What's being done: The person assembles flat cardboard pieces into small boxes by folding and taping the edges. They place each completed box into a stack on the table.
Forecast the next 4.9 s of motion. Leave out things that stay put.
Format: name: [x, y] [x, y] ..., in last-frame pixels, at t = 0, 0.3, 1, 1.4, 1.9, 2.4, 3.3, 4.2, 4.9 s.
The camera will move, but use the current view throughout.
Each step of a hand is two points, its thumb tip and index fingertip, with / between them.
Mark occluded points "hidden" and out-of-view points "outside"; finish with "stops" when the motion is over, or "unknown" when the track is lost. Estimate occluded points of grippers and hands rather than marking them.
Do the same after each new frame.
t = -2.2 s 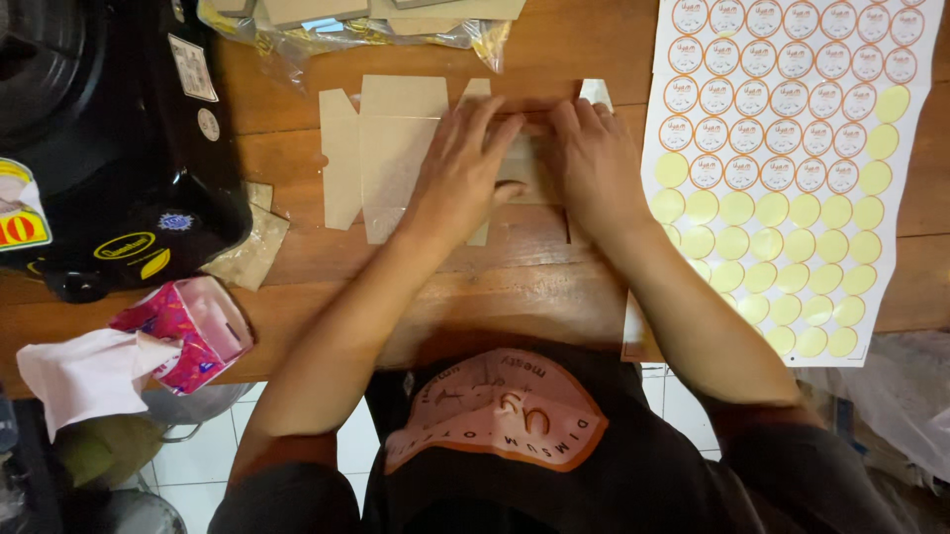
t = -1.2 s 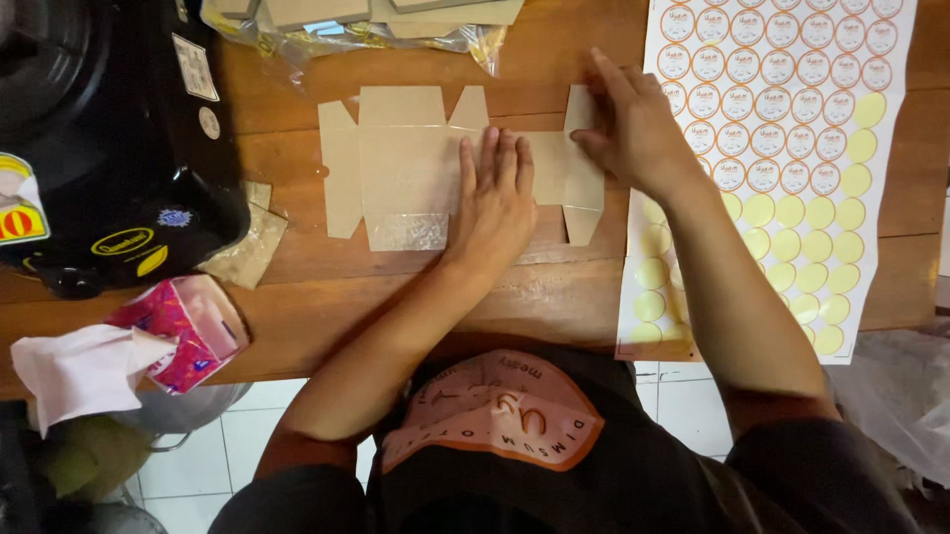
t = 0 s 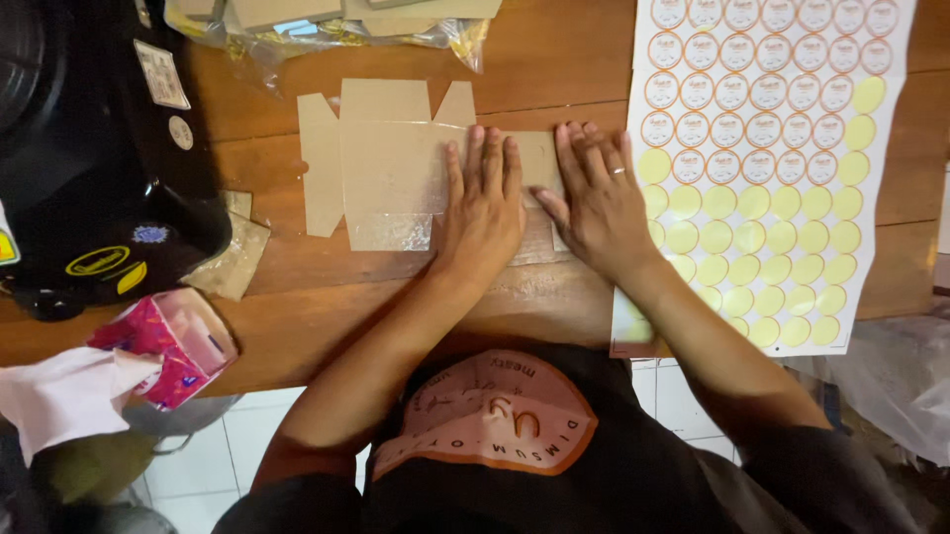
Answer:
flat brown cardboard box blank: [445, 168] [445, 176] [452, 182] [455, 169] [460, 167] [451, 188] [513, 136] [508, 125] [505, 198]
left hand: [518, 193]/[513, 141] [512, 194]/[516, 152] [518, 212]/[559, 178] [541, 254]/[551, 225] [579, 247]/[558, 205] [561, 279]/[552, 285] [483, 270]/[485, 253] [496, 227]/[472, 189] [436, 264]/[459, 252]
right hand: [532, 192]/[557, 128] [571, 192]/[588, 125] [571, 235]/[570, 218] [581, 216]/[619, 168] [608, 234]/[621, 165] [569, 186]/[565, 182] [538, 296]/[545, 244] [538, 227]/[560, 162] [555, 323]/[538, 274]

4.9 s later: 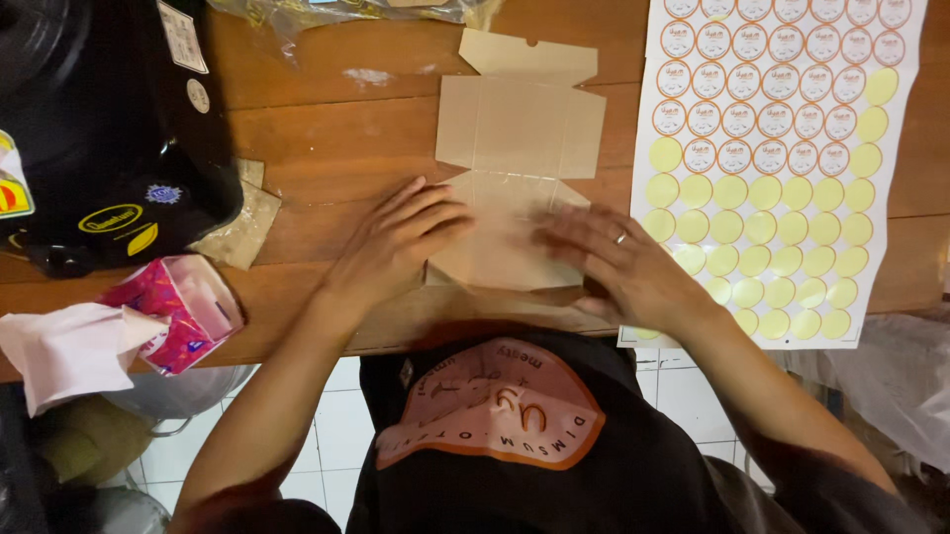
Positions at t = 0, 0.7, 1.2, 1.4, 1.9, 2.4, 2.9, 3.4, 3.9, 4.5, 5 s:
flat brown cardboard box blank: [515, 171] [516, 170] [513, 122] [514, 117] [508, 120] [517, 183] [620, 142] [550, 143] [543, 152] stops
left hand: [444, 238]/[468, 225] [456, 237]/[474, 221] [482, 188]/[445, 162] [502, 189]/[429, 135] [489, 191]/[423, 142] [459, 260]/[467, 271] [384, 144]/[421, 114] [504, 273]/[489, 231] [480, 218]/[475, 198] [516, 246]/[480, 223] [522, 239]/[500, 183]
right hand: [563, 297]/[546, 246] [576, 278]/[554, 221] [545, 196]/[581, 161] [524, 192]/[575, 146] [542, 199]/[584, 153] [597, 227]/[571, 251] [594, 225]/[565, 231] [547, 235]/[529, 206] [521, 199]/[534, 159] [482, 165]/[486, 145] [513, 185]/[492, 166]

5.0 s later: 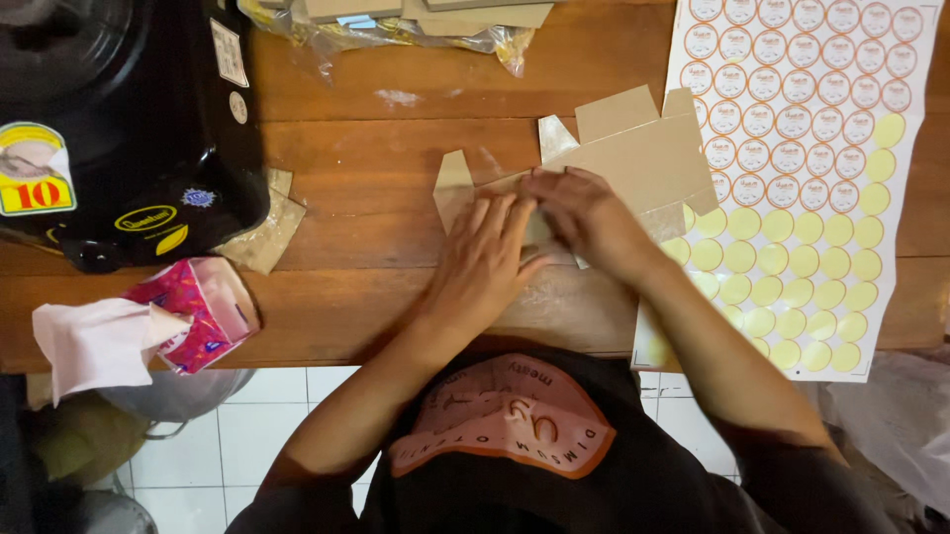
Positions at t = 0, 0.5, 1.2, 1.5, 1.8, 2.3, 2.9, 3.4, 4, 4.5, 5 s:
flat brown cardboard box blank: [576, 181] [576, 188] [577, 199] [574, 214] [572, 220] [562, 228] [570, 239] [564, 236] [558, 238] [556, 224] [539, 232]
left hand: [548, 258]/[531, 203] [505, 235]/[516, 191] [562, 284]/[568, 256] [555, 289]/[573, 243] [560, 288]/[563, 249] [543, 311]/[549, 269] [538, 282]/[550, 273] [566, 308]/[538, 267] [535, 294]/[555, 267] [569, 309]/[575, 272] [548, 291]/[551, 258]
right hand: [540, 205]/[522, 186] [558, 150]/[550, 136] [580, 198]/[563, 166] [603, 249]/[601, 209] [579, 291]/[588, 230] [552, 296]/[565, 255] [564, 308]/[561, 267] [554, 274]/[562, 269] [571, 272]/[590, 246] [566, 260]/[575, 236] [612, 219]/[628, 177]

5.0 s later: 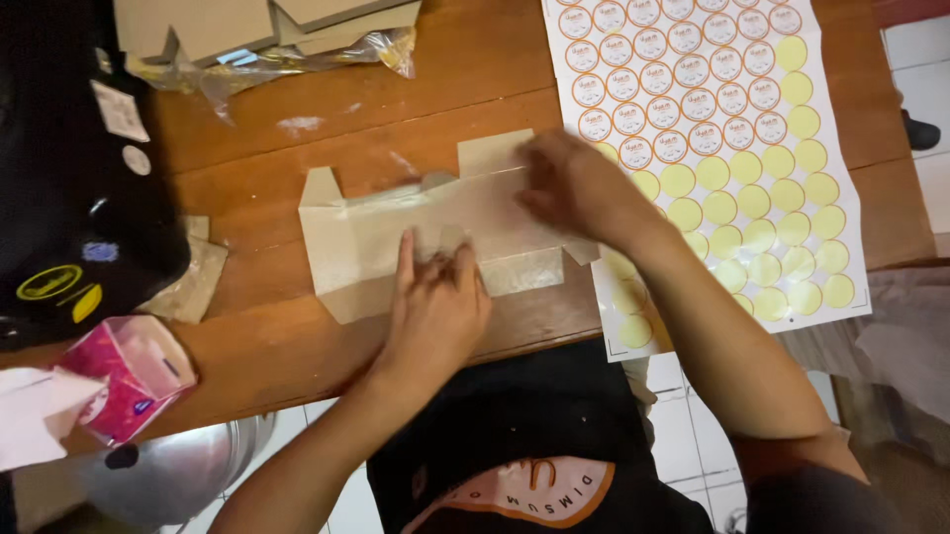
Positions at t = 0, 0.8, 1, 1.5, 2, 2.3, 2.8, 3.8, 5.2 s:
flat brown cardboard box blank: [450, 227] [452, 228] [450, 224] [449, 226] [450, 224] [449, 234] [446, 230] [436, 219] [387, 208]
left hand: [472, 283]/[465, 249] [510, 235]/[490, 147] [508, 208]/[486, 131] [497, 206]/[492, 154] [521, 220]/[508, 183] [517, 278]/[514, 231] [492, 305]/[490, 271] [496, 263]/[496, 258] [460, 286]/[472, 280]
right hand: [524, 200]/[527, 156] [526, 204]/[509, 135] [525, 204]/[505, 136] [529, 193]/[518, 139] [536, 208]/[535, 193] [543, 236]/[533, 180] [552, 289]/[541, 242] [527, 248]/[522, 215] [497, 294]/[490, 269]

